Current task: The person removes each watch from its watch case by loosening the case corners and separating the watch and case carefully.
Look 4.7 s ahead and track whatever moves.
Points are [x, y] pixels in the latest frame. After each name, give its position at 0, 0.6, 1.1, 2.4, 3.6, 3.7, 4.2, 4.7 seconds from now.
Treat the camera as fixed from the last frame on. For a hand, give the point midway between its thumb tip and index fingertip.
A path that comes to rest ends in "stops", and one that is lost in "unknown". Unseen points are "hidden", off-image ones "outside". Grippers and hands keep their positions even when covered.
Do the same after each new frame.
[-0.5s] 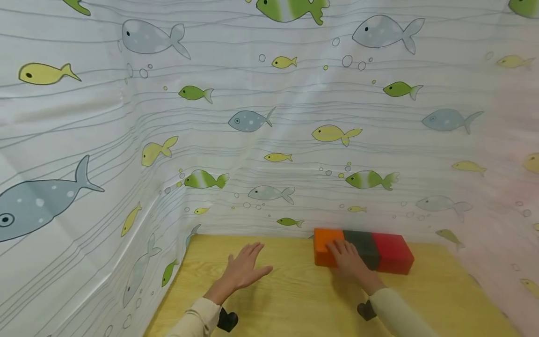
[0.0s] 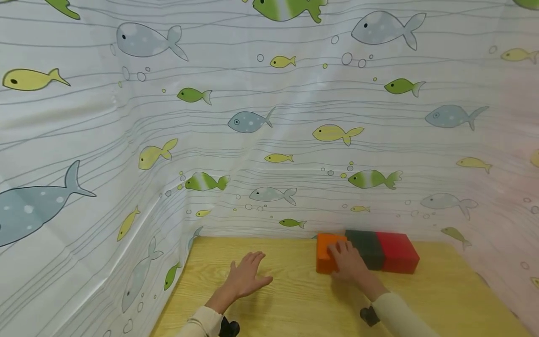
orange watch box: [331, 253] [321, 280] [315, 300] [316, 301] [317, 291] stops
left hand: [264, 268] [285, 296] [300, 305] stops
right hand: [327, 263] [317, 291] [308, 318] [310, 304] [317, 252] [316, 249] [312, 295] [309, 298]

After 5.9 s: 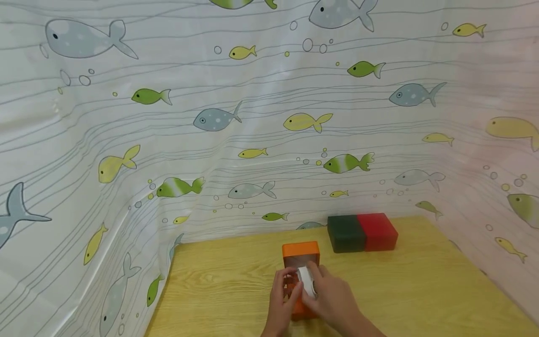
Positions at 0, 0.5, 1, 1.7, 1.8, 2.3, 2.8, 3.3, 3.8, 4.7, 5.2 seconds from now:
orange watch box: [301, 278] [301, 278] [301, 278] [301, 278] [301, 278] [301, 278] [301, 278] [301, 278] [305, 280] [251, 255] [247, 252]
cream strap watch: [313, 286] [315, 284] [320, 284] [322, 284] [324, 282] [339, 287] [340, 312] [340, 315] [332, 305] [275, 271] [269, 269]
white watch cushion: [306, 282] [303, 279] [307, 283] [306, 283] [306, 284] [306, 289] [304, 288] [307, 287] [306, 288] [249, 262] [249, 262]
left hand: [294, 277] [300, 271] [301, 274] [299, 274] [297, 273] [300, 278] [294, 278] [296, 276] [309, 307] [252, 287] [246, 283]
right hand: [300, 283] [302, 282] [309, 287] [314, 286] [317, 283] [335, 289] [336, 312] [335, 312] [328, 303] [274, 270] [274, 261]

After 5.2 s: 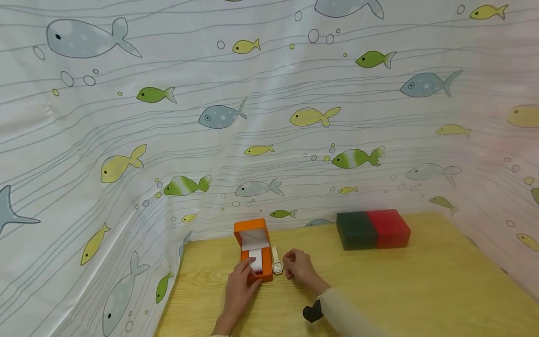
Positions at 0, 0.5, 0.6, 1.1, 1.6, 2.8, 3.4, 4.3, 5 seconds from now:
dark green watch box: [356, 230] [356, 230] [356, 230] [350, 247] [330, 296] [318, 309] [319, 305] [318, 294] [317, 293]
left hand: [254, 282] [254, 281] [254, 281] [254, 281] [256, 279] [301, 310] stops
right hand: [281, 259] [333, 229] [334, 230] [331, 249] [306, 302] [305, 316] [305, 294] [334, 255] [309, 306]

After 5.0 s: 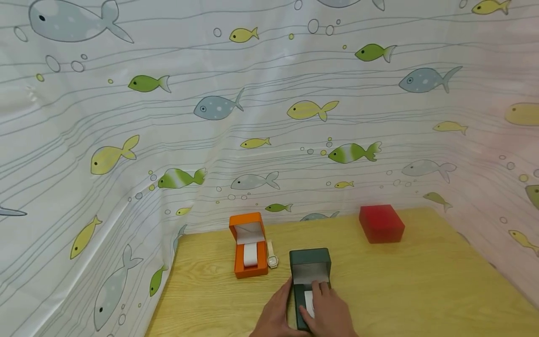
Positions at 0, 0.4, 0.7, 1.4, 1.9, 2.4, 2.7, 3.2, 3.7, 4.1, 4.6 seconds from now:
pink strap watch: [316, 300] [315, 297] [321, 293] [320, 294] [323, 290] [326, 289] [330, 290] [330, 294] [333, 292] [337, 292] [354, 288]
white watch cushion: [310, 303] [309, 296] [314, 292] [314, 291] [315, 293] [318, 296] [322, 297] [323, 299] [327, 299] [329, 301] [313, 293]
left hand: [298, 302] [297, 301] [292, 297] [309, 280] [307, 279] [308, 281] [310, 283] [313, 284] [325, 295] [327, 296] [312, 293]
right hand: [303, 299] [304, 294] [308, 289] [307, 291] [309, 288] [315, 291] [319, 290] [321, 294] [326, 291] [328, 292] [345, 289]

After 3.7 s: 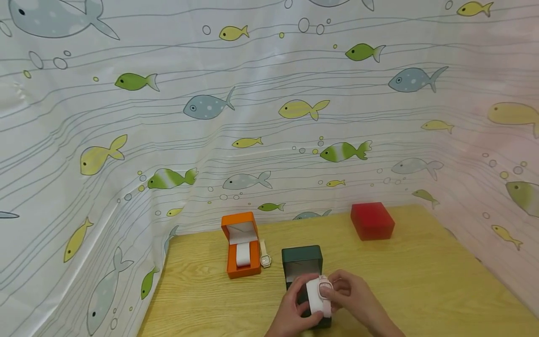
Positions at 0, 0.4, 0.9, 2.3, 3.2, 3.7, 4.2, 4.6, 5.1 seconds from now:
dark green watch box: [305, 286] [305, 286] [305, 286] [306, 283] [295, 252] [287, 236] stops
red watch box: [372, 221] [372, 221] [372, 221] [372, 221] [372, 221] [372, 221] [372, 221] [369, 217] [365, 243]
pink strap watch: [325, 289] [329, 290] [345, 285] [346, 319] [321, 271] [310, 249] stops
white watch cushion: [318, 298] [321, 298] [304, 291] [309, 297] [295, 241] stops
left hand: [318, 292] [319, 294] [304, 291] [307, 300] [299, 280] [288, 259] stops
right hand: [318, 289] [320, 290] [337, 286] [339, 317] [317, 269] [308, 246] [326, 235] [363, 221] [356, 247]

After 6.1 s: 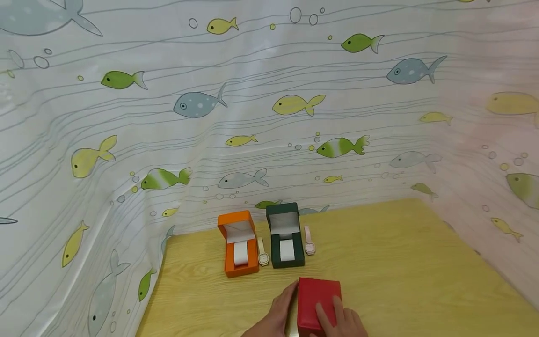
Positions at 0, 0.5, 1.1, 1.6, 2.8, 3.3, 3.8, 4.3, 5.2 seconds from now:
red watch box: [320, 305] [320, 304] [321, 303] [322, 303] [319, 289] [319, 288] stops
beige strap watch: hidden hidden hidden [324, 303] [324, 303] [326, 299] [328, 294] [328, 293] [334, 292]
white watch cushion: hidden hidden hidden [319, 316] [319, 303] [317, 300] [321, 292] [321, 291] [323, 296]
left hand: [297, 309] [303, 307] [304, 304] [306, 303] [305, 301] [306, 300] [307, 295] [318, 291] [322, 294]
right hand: [307, 324] [311, 318] [311, 307] [312, 281] [315, 300] [311, 303] [316, 295] [311, 292] [325, 292]

